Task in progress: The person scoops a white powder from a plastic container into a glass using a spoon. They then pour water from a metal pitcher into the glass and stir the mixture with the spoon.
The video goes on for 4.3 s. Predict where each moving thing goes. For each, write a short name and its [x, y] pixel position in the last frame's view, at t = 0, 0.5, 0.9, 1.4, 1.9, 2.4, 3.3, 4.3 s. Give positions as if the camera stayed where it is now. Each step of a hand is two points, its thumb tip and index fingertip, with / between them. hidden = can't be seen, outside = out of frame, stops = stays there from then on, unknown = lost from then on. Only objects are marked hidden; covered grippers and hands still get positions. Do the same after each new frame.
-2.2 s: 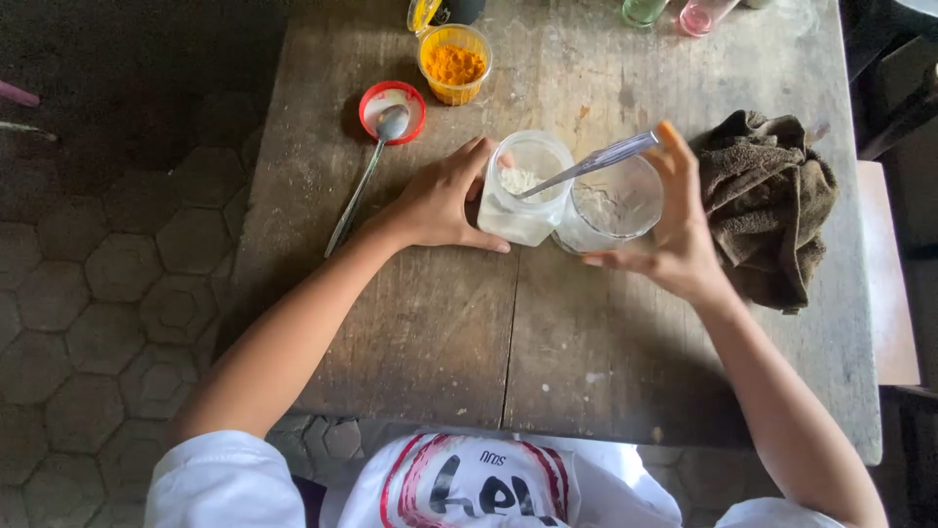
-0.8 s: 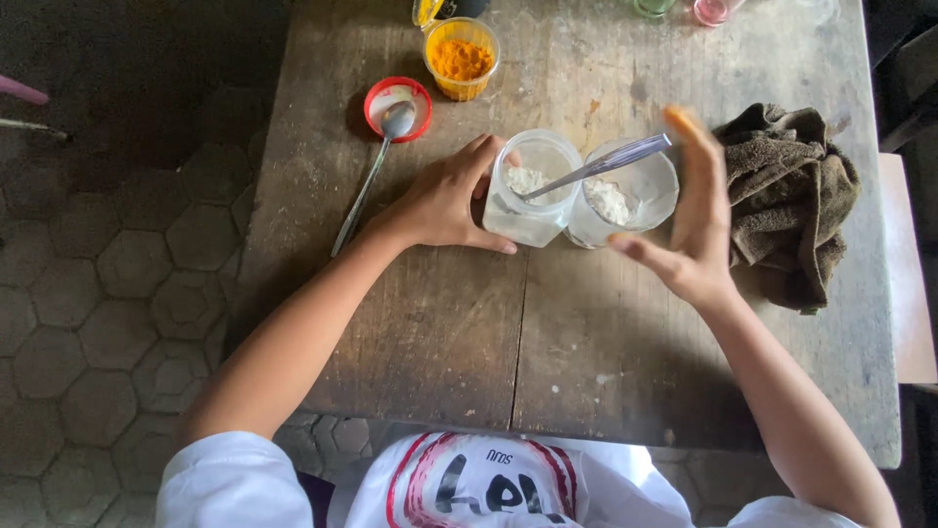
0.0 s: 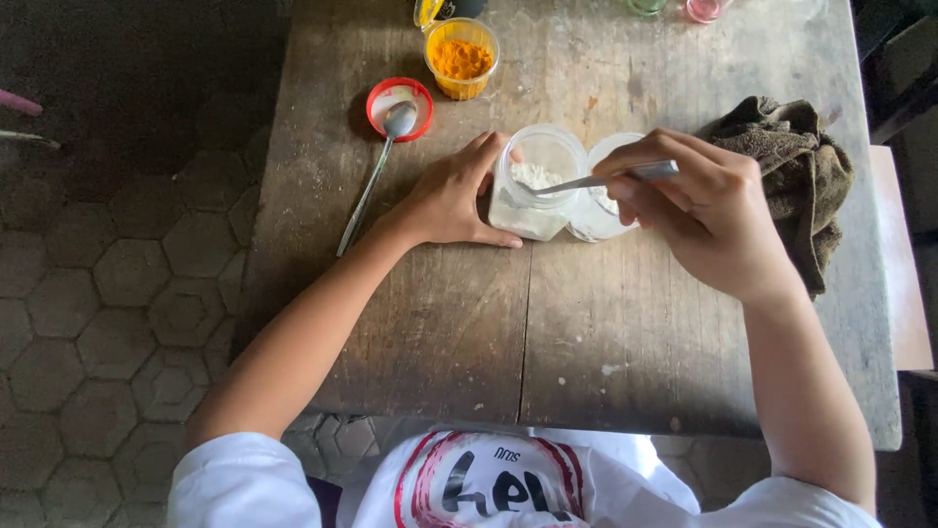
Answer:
long metal spoon: [598, 180] [603, 169] [607, 169] [655, 154] [764, 155] [715, 200] [600, 173] [700, 160]
right hand: [618, 181]/[603, 173] [633, 162]/[620, 164] [638, 165]/[629, 163] [724, 141]/[708, 156] [861, 147]/[836, 163] [779, 202]/[752, 201] [622, 164]/[619, 165] [780, 149]/[757, 161]

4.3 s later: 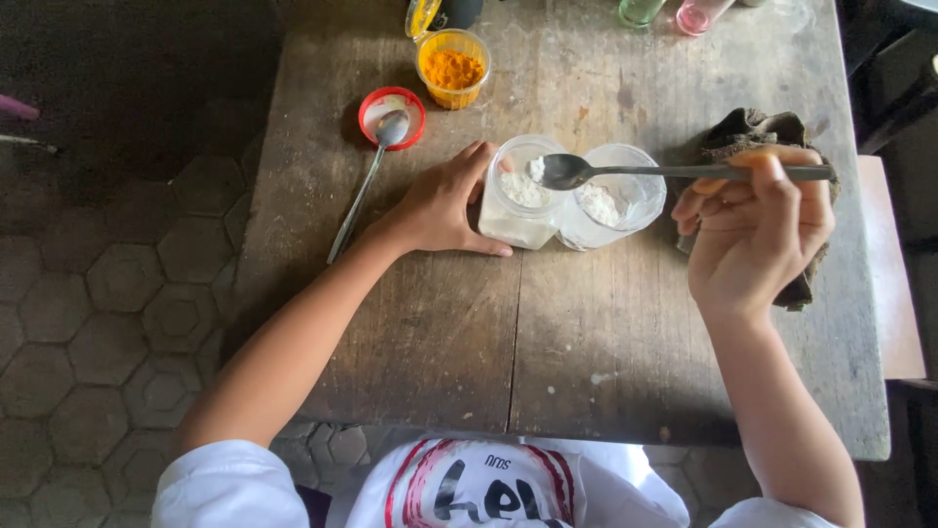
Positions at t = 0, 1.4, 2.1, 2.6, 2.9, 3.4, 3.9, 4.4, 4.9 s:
long metal spoon: [684, 172] [747, 165] [579, 178] [584, 174] [589, 170] [656, 166] [750, 168] [702, 221] [767, 205]
right hand: [761, 162]/[738, 174] [889, 178]/[836, 171] [594, 156]/[591, 166] [608, 150]/[601, 161] [617, 145]/[609, 159] [725, 141]/[706, 165] [839, 158]/[815, 172] [755, 235]/[731, 232] [863, 204]/[800, 206]

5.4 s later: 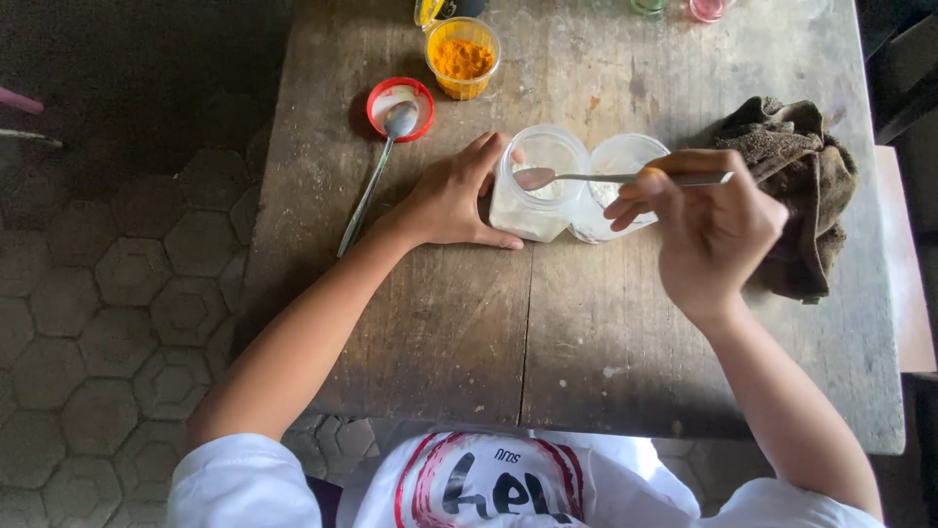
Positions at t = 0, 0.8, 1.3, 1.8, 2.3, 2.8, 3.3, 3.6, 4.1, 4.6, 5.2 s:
long metal spoon: [623, 179] [594, 189] [650, 185] [683, 176] [682, 173] [706, 169] [788, 198] [733, 223] [759, 208] [625, 178] [599, 176]
right hand: [655, 175]/[652, 182] [609, 196]/[615, 196] [711, 177]/[696, 193] [760, 164]/[740, 176] [759, 165]/[740, 176] [786, 162]/[767, 171] [900, 192]/[853, 194] [805, 244]/[771, 241] [860, 211]/[833, 194] [695, 167]/[657, 169] [621, 154]/[619, 171]

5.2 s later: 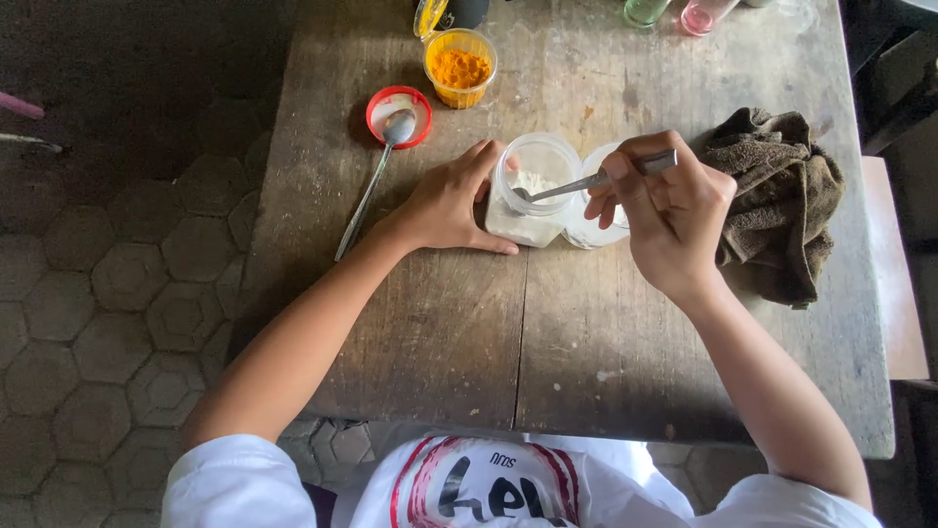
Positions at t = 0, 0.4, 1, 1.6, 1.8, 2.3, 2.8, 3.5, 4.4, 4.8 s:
long metal spoon: [594, 180] [597, 178] [637, 161] [663, 167] [686, 167] [767, 175] [718, 217] [611, 181] [608, 184] [658, 172]
right hand: [614, 159]/[613, 176] [621, 158]/[610, 170] [697, 126]/[681, 151] [747, 145]/[723, 169] [775, 148]/[753, 169] [874, 166]/[839, 180] [810, 226]/[778, 232] [636, 170]/[640, 175] [642, 173]/[634, 180] [736, 153]/[711, 168]

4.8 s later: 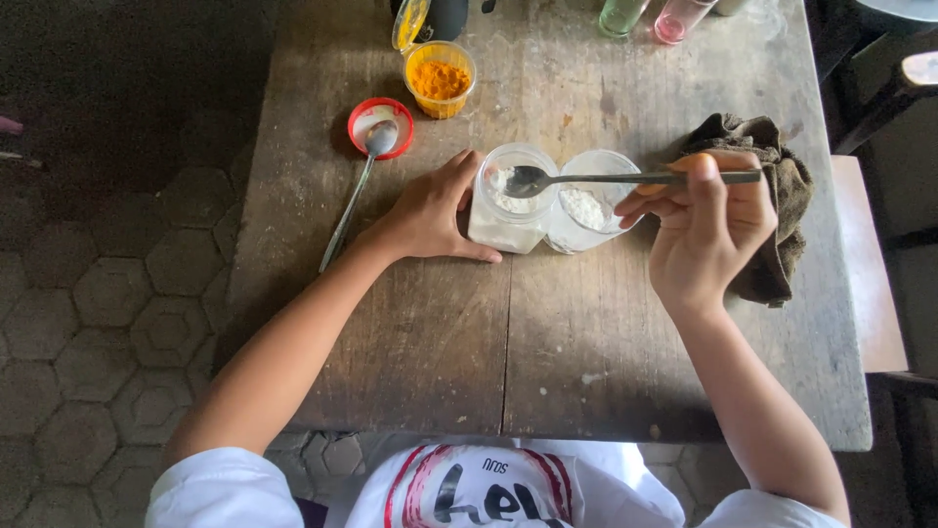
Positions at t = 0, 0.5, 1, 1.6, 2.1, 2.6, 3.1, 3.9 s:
long metal spoon: [632, 179] [702, 213] [671, 244] [597, 184] [553, 161] stops
clear drinking glass: [594, 201] [594, 201] [594, 201] [594, 201] [594, 201] [601, 208] [598, 231] [599, 217]
right hand: [702, 160]/[681, 174] [783, 226]/[761, 225] [718, 268]/[702, 264] [641, 155]/[612, 179] [588, 174]/[599, 97] [558, 254]/[616, 161] [557, 267]/[620, 183] [550, 258]/[614, 172]

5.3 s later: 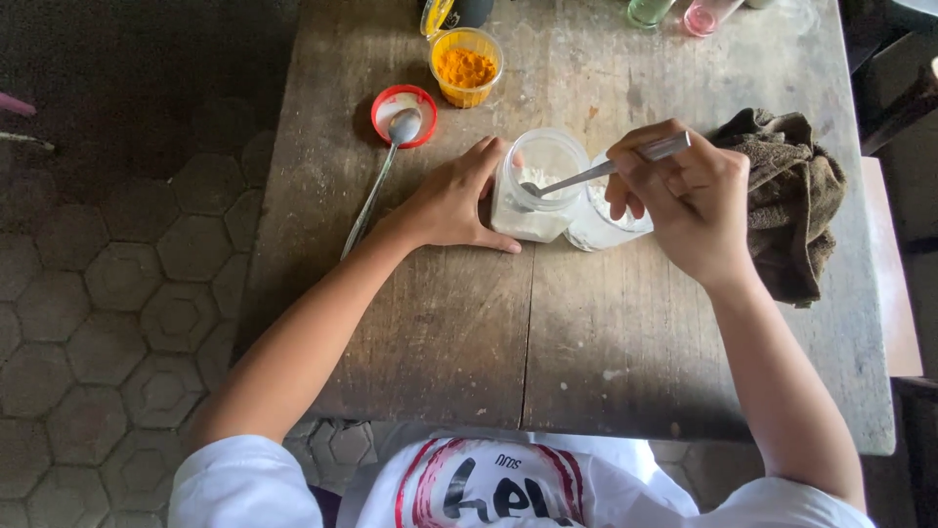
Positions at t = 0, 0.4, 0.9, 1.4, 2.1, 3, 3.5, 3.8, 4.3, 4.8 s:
long metal spoon: [602, 170] [607, 168] [655, 157] [754, 165] [772, 212] [602, 174] [603, 179] [636, 169] [741, 168] [737, 233]
right hand: [621, 153]/[613, 161] [624, 153]/[612, 163] [707, 136]/[692, 155] [833, 156]/[818, 167] [847, 200]/[796, 241] [619, 157]/[616, 169] [622, 169]/[611, 179] [680, 155]/[671, 166] [820, 164]/[791, 171] [804, 248]/[774, 250]

